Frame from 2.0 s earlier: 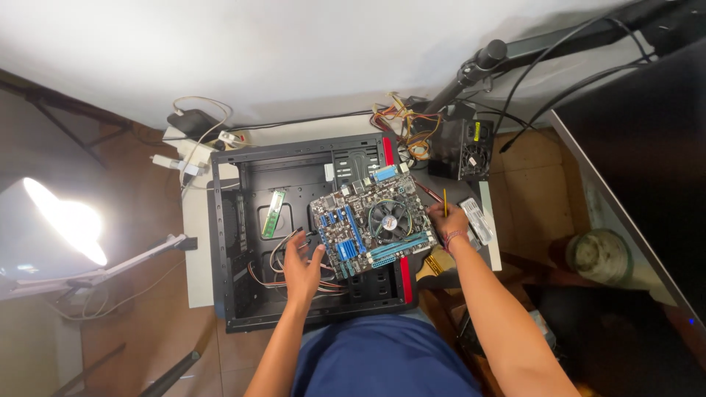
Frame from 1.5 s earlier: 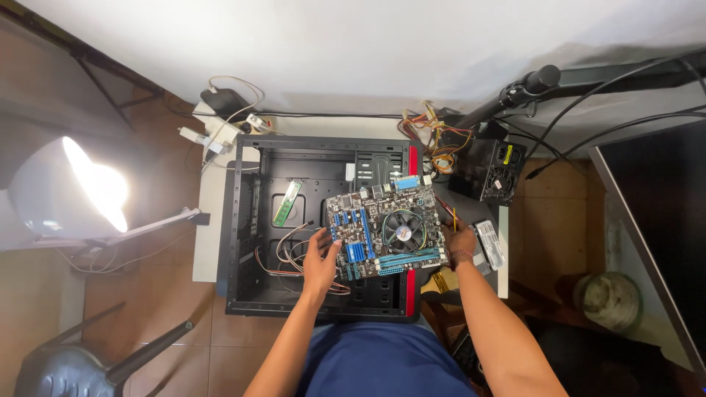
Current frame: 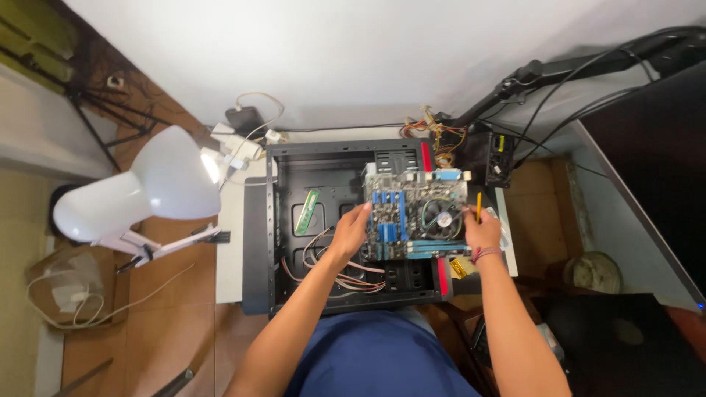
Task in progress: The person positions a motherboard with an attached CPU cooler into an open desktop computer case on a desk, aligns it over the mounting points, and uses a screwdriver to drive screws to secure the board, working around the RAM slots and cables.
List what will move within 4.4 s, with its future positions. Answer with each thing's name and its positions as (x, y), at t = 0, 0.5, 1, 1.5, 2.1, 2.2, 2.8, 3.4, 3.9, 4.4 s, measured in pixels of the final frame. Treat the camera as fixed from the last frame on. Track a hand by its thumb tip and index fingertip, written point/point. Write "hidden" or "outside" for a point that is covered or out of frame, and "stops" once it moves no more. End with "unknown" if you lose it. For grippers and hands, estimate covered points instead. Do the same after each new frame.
yellow-handled tool: (479, 206) (474, 223) (473, 224) (443, 214) (432, 216) stops
left hand: (368, 205)/(371, 205) (372, 212)/(366, 210) (402, 215)/(401, 197) (416, 215)/(420, 206) (413, 213)/(414, 207) (413, 214)/(413, 207) (414, 214)/(410, 207) (413, 215)/(411, 206) (415, 214)/(415, 207) (415, 216)/(419, 206)
right hand: (466, 208)/(468, 210) (460, 226)/(462, 228) (459, 225)/(468, 218) (420, 234)/(445, 202) (412, 234)/(429, 204) stops

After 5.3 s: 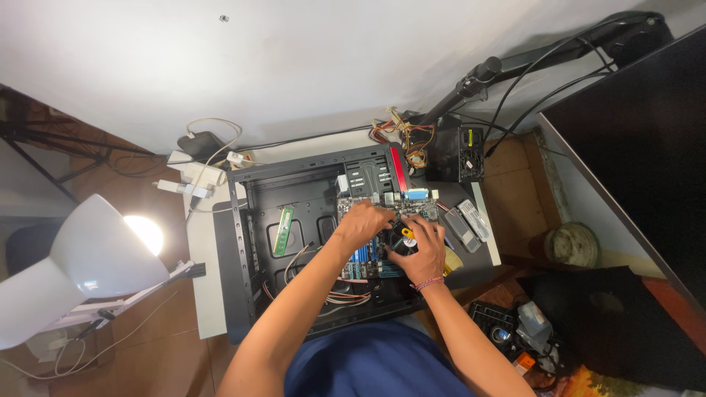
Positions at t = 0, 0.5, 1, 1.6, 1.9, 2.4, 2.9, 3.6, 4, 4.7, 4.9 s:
yellow-handled tool: (408, 234) (408, 233) (407, 234) (407, 233) (408, 235) (408, 234) (408, 235) (409, 235) (409, 235) (416, 229) (451, 222)
right hand: (389, 247)/(403, 218) (389, 247)/(403, 218) (389, 248)/(402, 220) (389, 247)/(402, 220) (389, 248)/(402, 220) (390, 248)/(403, 220) (389, 248)/(402, 220) (389, 249)/(402, 221) (389, 248)/(403, 220) (389, 255)/(408, 218) (444, 221)/(441, 209)

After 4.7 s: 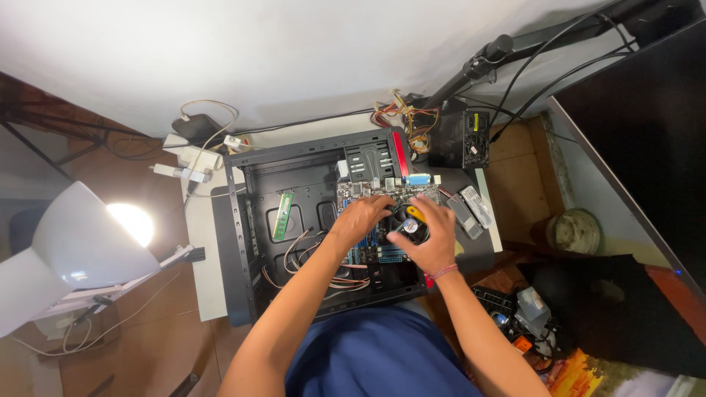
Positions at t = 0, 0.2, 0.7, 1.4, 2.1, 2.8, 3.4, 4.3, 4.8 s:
motherboard with CPU cooler: (386, 221) (391, 220) (399, 220) (401, 225) (400, 225) (400, 224) (407, 221) (393, 222) (394, 222)
yellow-handled tool: (417, 214) (453, 207) (433, 207) (433, 220) (437, 229) (439, 228) (462, 198) (449, 211) (450, 211)
left hand: (390, 215)/(390, 204) (392, 214)/(391, 203) (430, 256)/(419, 205) (436, 247)/(427, 212) (434, 248)/(425, 213) (432, 248)/(425, 213) (444, 247)/(431, 208) (434, 211)/(427, 204) (436, 210)/(428, 204)
right hand: (388, 240)/(409, 203) (446, 206)/(443, 194) (437, 214)/(429, 205) (447, 213)/(428, 206) (443, 214)/(426, 207) (442, 213)/(426, 204) (448, 202)/(453, 197) (431, 210)/(435, 211) (432, 210)/(434, 212)

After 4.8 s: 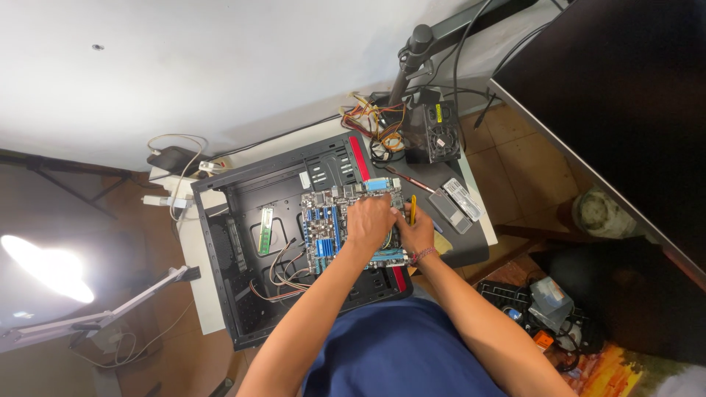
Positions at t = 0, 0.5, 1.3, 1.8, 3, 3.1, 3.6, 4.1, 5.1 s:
motherboard with CPU cooler: (353, 227) (355, 227) (356, 226) (357, 229) (351, 229) (350, 227) (347, 226) (332, 231) (333, 230)
yellow-handled tool: (414, 210) (415, 208) (421, 214) (405, 222) (401, 216) (402, 214) (399, 203) (358, 207) (344, 206)
left hand: (392, 211)/(383, 206) (390, 207)/(385, 209) (350, 248)/(303, 219) (354, 250)/(300, 216) (322, 243)/(292, 219) (319, 244)/(294, 219) (304, 248)/(287, 221) stops
right hand: (394, 210)/(398, 212) (391, 210)/(395, 211) (396, 218)/(408, 206) (379, 236)/(407, 205) (384, 222)/(398, 205) (384, 220)/(397, 204) (388, 212)/(396, 201) (351, 220)/(356, 205) (344, 220)/(346, 212)

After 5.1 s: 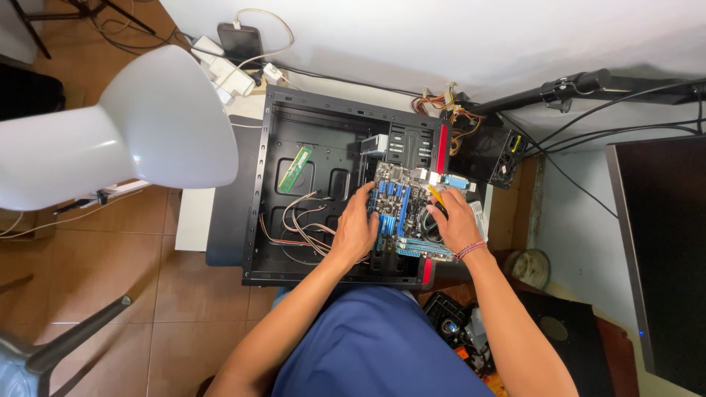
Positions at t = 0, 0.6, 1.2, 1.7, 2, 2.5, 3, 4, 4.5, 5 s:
left hand: (374, 214)/(369, 182) (411, 200)/(414, 193) (416, 208)/(422, 198) stops

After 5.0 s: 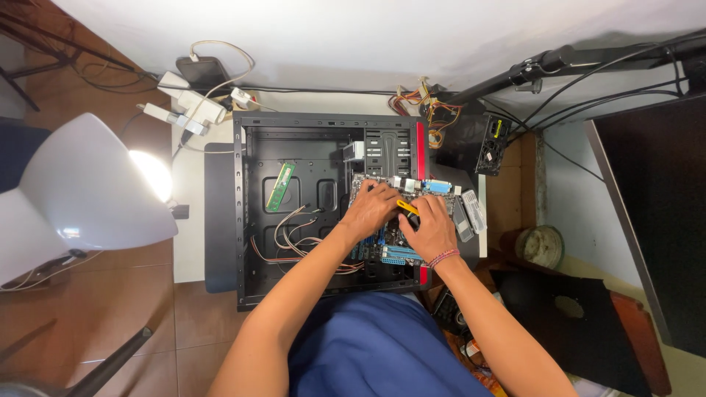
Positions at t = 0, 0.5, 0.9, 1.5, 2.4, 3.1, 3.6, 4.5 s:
yellow-handled tool: (408, 207) (465, 208) (439, 214) (436, 225) (432, 234) (434, 236) (442, 226) (404, 208)
right hand: (403, 215)/(414, 207) (458, 214)/(458, 206) (444, 225)/(439, 208) (448, 229)/(439, 213) (447, 230)/(435, 216) (447, 230)/(435, 217) (450, 231)/(441, 212) (398, 216)/(410, 206)

